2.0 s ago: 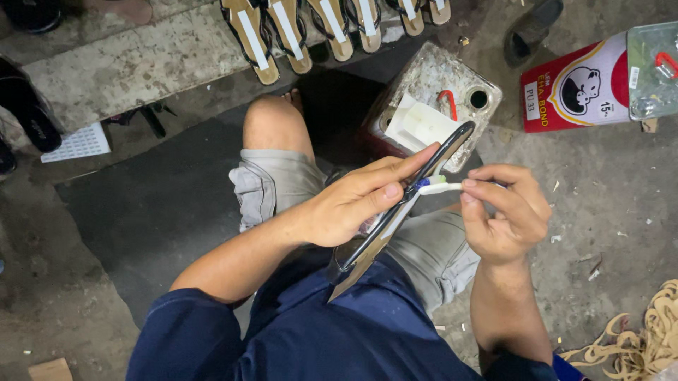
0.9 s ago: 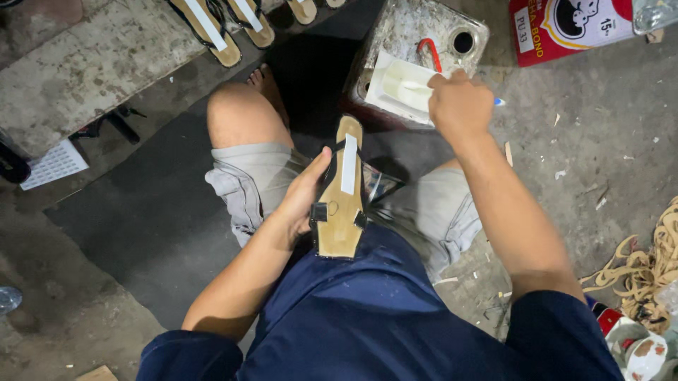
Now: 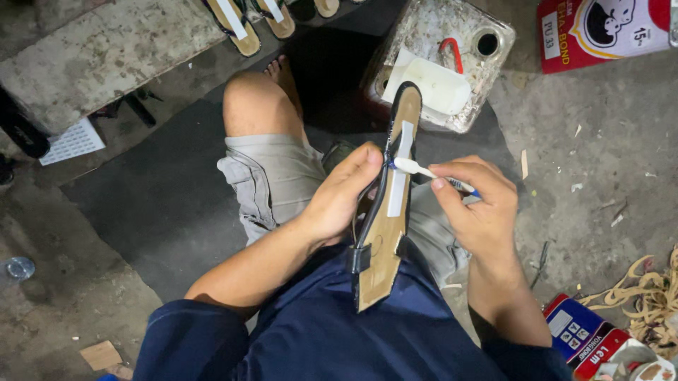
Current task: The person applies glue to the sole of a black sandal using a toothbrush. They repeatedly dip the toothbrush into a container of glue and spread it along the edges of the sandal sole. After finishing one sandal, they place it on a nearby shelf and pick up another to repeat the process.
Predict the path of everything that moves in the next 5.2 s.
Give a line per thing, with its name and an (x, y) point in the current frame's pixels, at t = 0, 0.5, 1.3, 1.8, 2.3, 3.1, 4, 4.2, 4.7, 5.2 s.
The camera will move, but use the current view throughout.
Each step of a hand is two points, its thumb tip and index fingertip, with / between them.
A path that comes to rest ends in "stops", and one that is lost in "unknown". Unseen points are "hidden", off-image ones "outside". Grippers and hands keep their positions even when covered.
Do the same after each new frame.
white and blue toothbrush: (436, 177) (442, 172) (422, 213) (417, 232) (420, 231) (412, 240) (477, 168) (483, 135) (554, 91) (474, 80)
black sandal with tan sole: (389, 199) (393, 203) (382, 176) (379, 166) (379, 165) (379, 170) (393, 146) (393, 112) (417, 144) (399, 159)
left hand: (377, 154)/(390, 171) (379, 159)/(389, 178) (367, 149)/(376, 166) (365, 145)/(379, 163) (364, 141)/(376, 162) (362, 136)/(375, 156) (342, 98)/(390, 105) (329, 96)/(365, 68) (396, 247)/(394, 206) (342, 193)/(416, 124)
right hand: (436, 180)/(439, 169) (441, 176)/(447, 169) (419, 213)/(425, 206) (416, 230)/(422, 224) (421, 229)/(427, 222) (417, 236)/(421, 228) (469, 182)/(458, 170) (454, 188)/(447, 157) (505, 180)/(494, 114) (439, 146)/(435, 105)

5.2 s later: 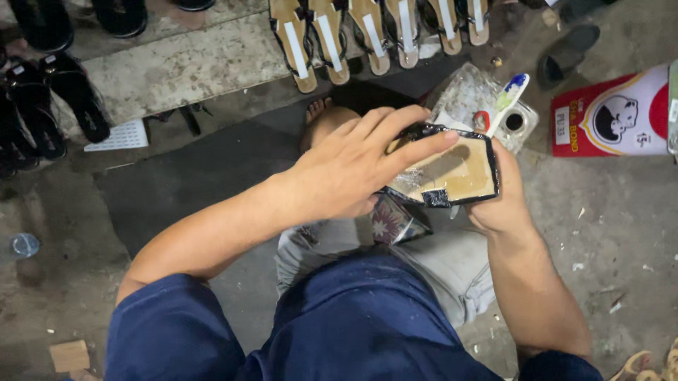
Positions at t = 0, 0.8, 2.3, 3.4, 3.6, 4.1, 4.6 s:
white and blue toothbrush: (496, 122) (389, 103) (433, 152) (423, 153) (419, 168) (530, 203) (539, 151)
black sandal with tan sole: (429, 167) (339, 139) (260, 59) (270, 29) stops
black sandal with tan sole: hidden hidden hidden (171, 125) (299, 128) (443, 143) (447, 167)
left hand: (369, 190)/(460, 130) (301, 186)/(306, 107) (261, 33)/(204, 21) (165, 162)/(161, 152) (265, 199)/(274, 172) (407, 147)/(436, 101) (451, 187)/(428, 130)
right hand: (457, 171)/(459, 137) (374, 122)/(379, 117) (420, 151)/(419, 156) (404, 156)/(409, 157) (395, 175)/(405, 176) (471, 229)/(494, 223) (532, 159)/(534, 150)

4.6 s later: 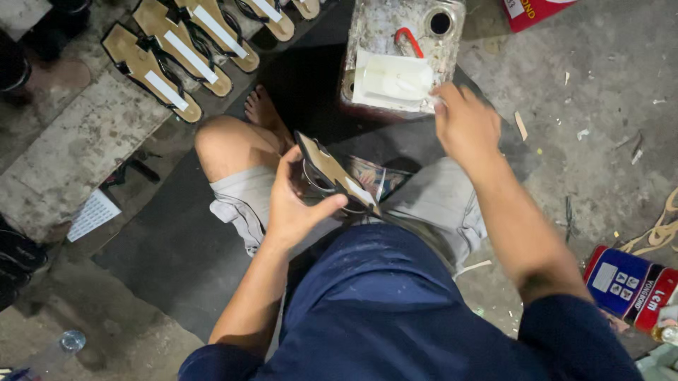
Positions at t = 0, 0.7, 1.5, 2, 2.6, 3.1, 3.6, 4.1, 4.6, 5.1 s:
white and blue toothbrush: (445, 99) (427, 146) (385, 197) (387, 201) (388, 205) (396, 198) (395, 220) (395, 217) (399, 226) (406, 223)
black sandal with tan sole: (337, 176) (328, 167) (338, 168) (348, 178) (354, 195) (359, 221) (356, 214) (361, 223) (359, 236) (356, 237)
left hand: (342, 198)/(308, 144) (345, 196)/(304, 156) (350, 204)/(339, 202) (351, 209)/(337, 213) (363, 229)/(336, 198) (369, 267)/(340, 198) (367, 266)/(331, 181) (364, 278)/(338, 176) (351, 285)/(334, 178) (346, 279)/(334, 174)
right hand: (441, 110)/(440, 100) (429, 152)/(426, 139) (388, 200)/(387, 190) (391, 206)/(388, 197) (389, 208)/(393, 201) (399, 198)/(400, 191) (394, 221)/(398, 213) (396, 217)/(400, 208) (398, 222)/(401, 216) (410, 218)/(407, 208)

